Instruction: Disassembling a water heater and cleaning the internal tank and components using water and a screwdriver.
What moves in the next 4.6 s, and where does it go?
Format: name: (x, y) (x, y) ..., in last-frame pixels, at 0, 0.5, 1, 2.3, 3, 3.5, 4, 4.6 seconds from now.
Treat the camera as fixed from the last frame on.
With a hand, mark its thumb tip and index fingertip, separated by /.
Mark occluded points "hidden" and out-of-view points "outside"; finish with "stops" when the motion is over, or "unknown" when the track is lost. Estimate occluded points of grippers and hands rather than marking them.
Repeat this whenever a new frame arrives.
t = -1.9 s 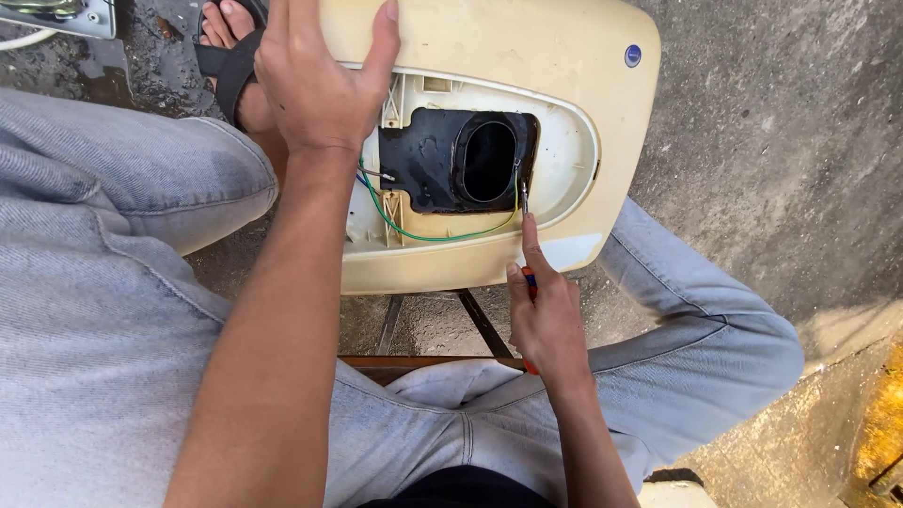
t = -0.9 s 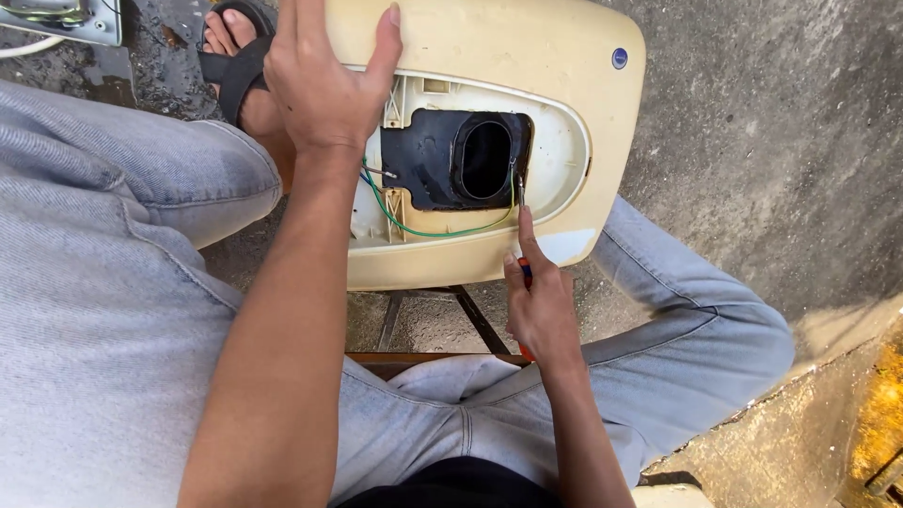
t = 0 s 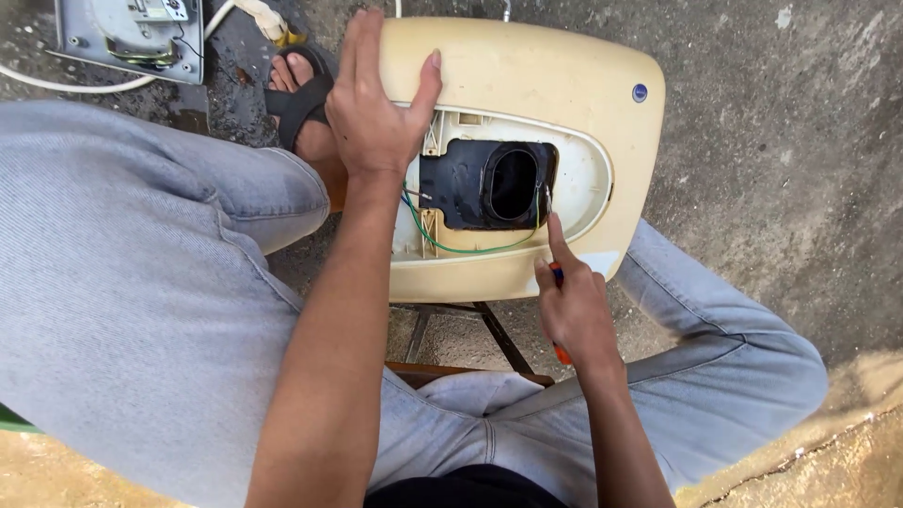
screwdriver with blue and orange handle: (556, 268) (485, 263) (467, 258) (456, 256) (463, 273) (462, 272) (465, 269) (459, 252)
right hand: (544, 259)/(552, 217) (485, 271)/(471, 238) (469, 263)/(461, 235) (461, 268)/(455, 231) (468, 285)/(463, 250) (462, 279)/(459, 238) (463, 276)/(459, 234) (460, 271)/(457, 226)

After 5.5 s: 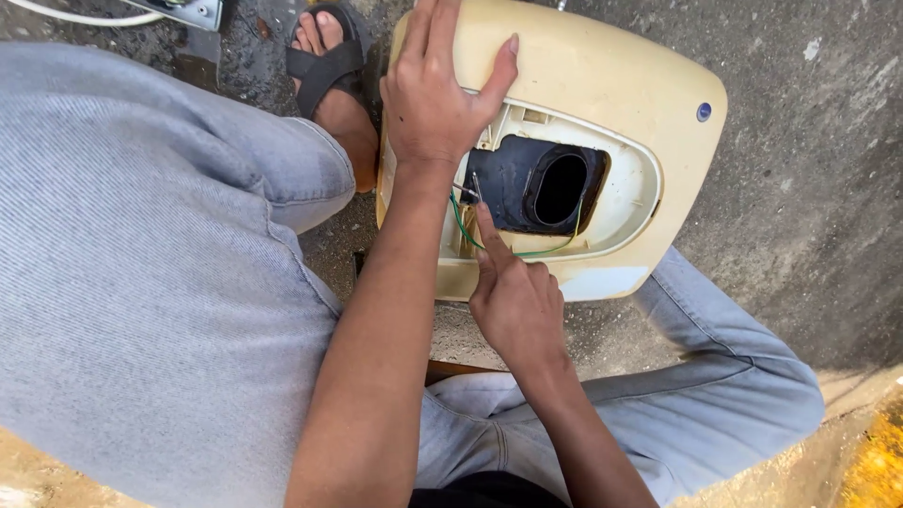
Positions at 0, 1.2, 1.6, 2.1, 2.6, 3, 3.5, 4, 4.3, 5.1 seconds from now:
screwdriver with blue and orange handle: (495, 253) (508, 246) (501, 237) (512, 283) (504, 277) (504, 269) (500, 269) (499, 270) (500, 266) (504, 275)
right hand: (495, 273)/(490, 219) (502, 258)/(495, 204) (499, 252)/(492, 202) (507, 289)/(496, 232) (504, 287)/(494, 230) stops

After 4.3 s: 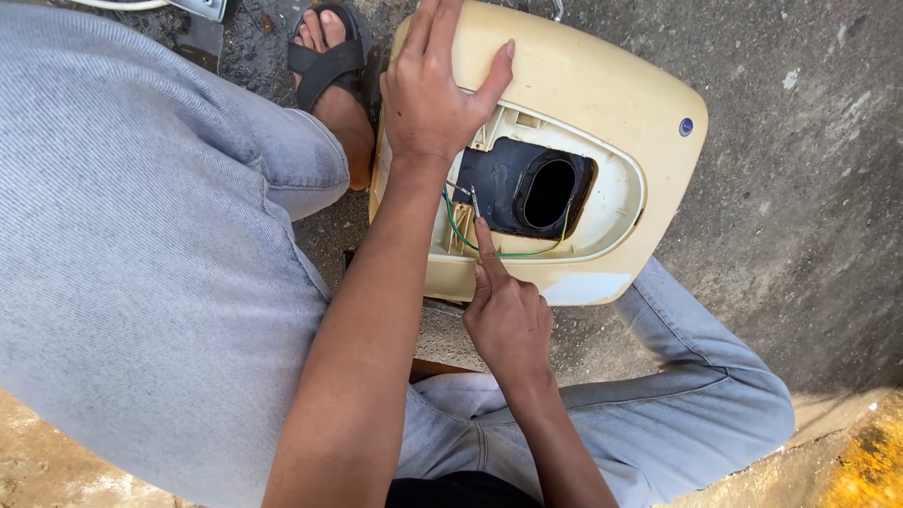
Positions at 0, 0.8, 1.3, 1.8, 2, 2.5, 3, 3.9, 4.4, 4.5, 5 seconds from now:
screwdriver with blue and orange handle: (491, 264) (494, 273) (490, 270) (491, 267) (490, 267) (497, 279) stops
right hand: (488, 277)/(484, 223) (488, 281)/(488, 227) (486, 283)/(487, 226) (485, 278)/(487, 222) (482, 276)/(485, 222) (492, 284)/(493, 231) (502, 293)/(499, 245) stops

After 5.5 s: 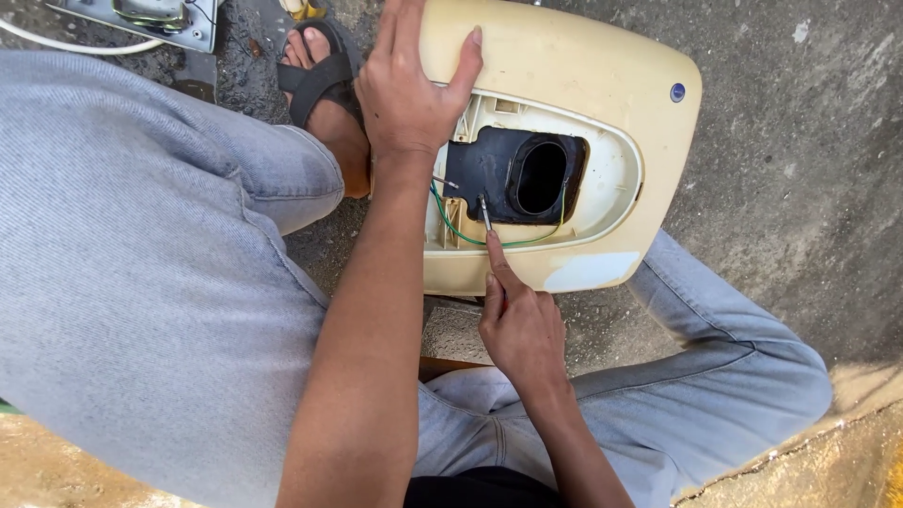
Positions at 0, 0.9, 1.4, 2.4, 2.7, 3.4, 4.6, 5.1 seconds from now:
left hand: (469, 31)/outside (467, 32)/outside (463, 32)/outside (463, 31)/outside (461, 31)/outside (464, 30)/(423, 3) (468, 32)/(420, 26) (464, 36)/(421, 26)

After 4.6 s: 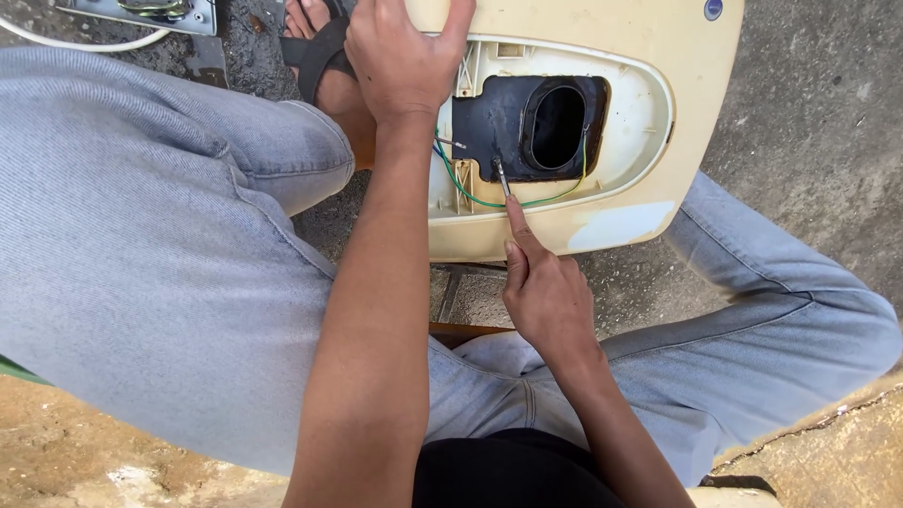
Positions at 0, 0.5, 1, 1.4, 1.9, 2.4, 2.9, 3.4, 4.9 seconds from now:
screwdriver with blue and orange handle: (525, 244) (521, 240) (521, 242) (532, 231) (552, 239) (581, 241) (577, 242) (552, 258) (633, 297)
left hand: outside outside outside outside outside outside outside (453, 0)/(407, 4) (636, 196)/(664, 172)
right hand: (517, 248)/(515, 199) (516, 245)/(509, 198) (516, 248)/(509, 198) (525, 238)/(514, 189) (545, 240)/(532, 194) (566, 243)/(551, 206) (553, 248)/(567, 185) (547, 278)/(546, 234) (648, 302)/(612, 261)

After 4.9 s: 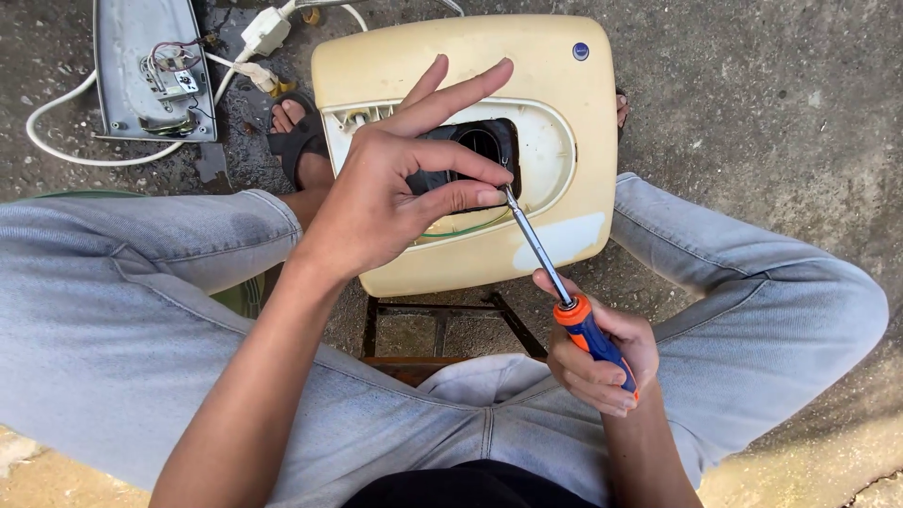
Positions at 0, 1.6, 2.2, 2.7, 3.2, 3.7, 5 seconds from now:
screwdriver with blue and orange handle: (570, 305) (558, 258) (538, 221) (542, 226) (541, 222) stops
left hand: (496, 211)/(506, 186) outside (403, 234)/(424, 95) (404, 245)/(424, 98) (411, 254)/(424, 100) (411, 251)/(424, 96) (405, 248)/(422, 91)
right hand: (589, 308)/(540, 273) (551, 266)/(551, 233) (542, 240)/(545, 204) (540, 243)/(536, 198) (537, 247)/(534, 196) (533, 240)/(531, 192) (529, 247)/(529, 189)

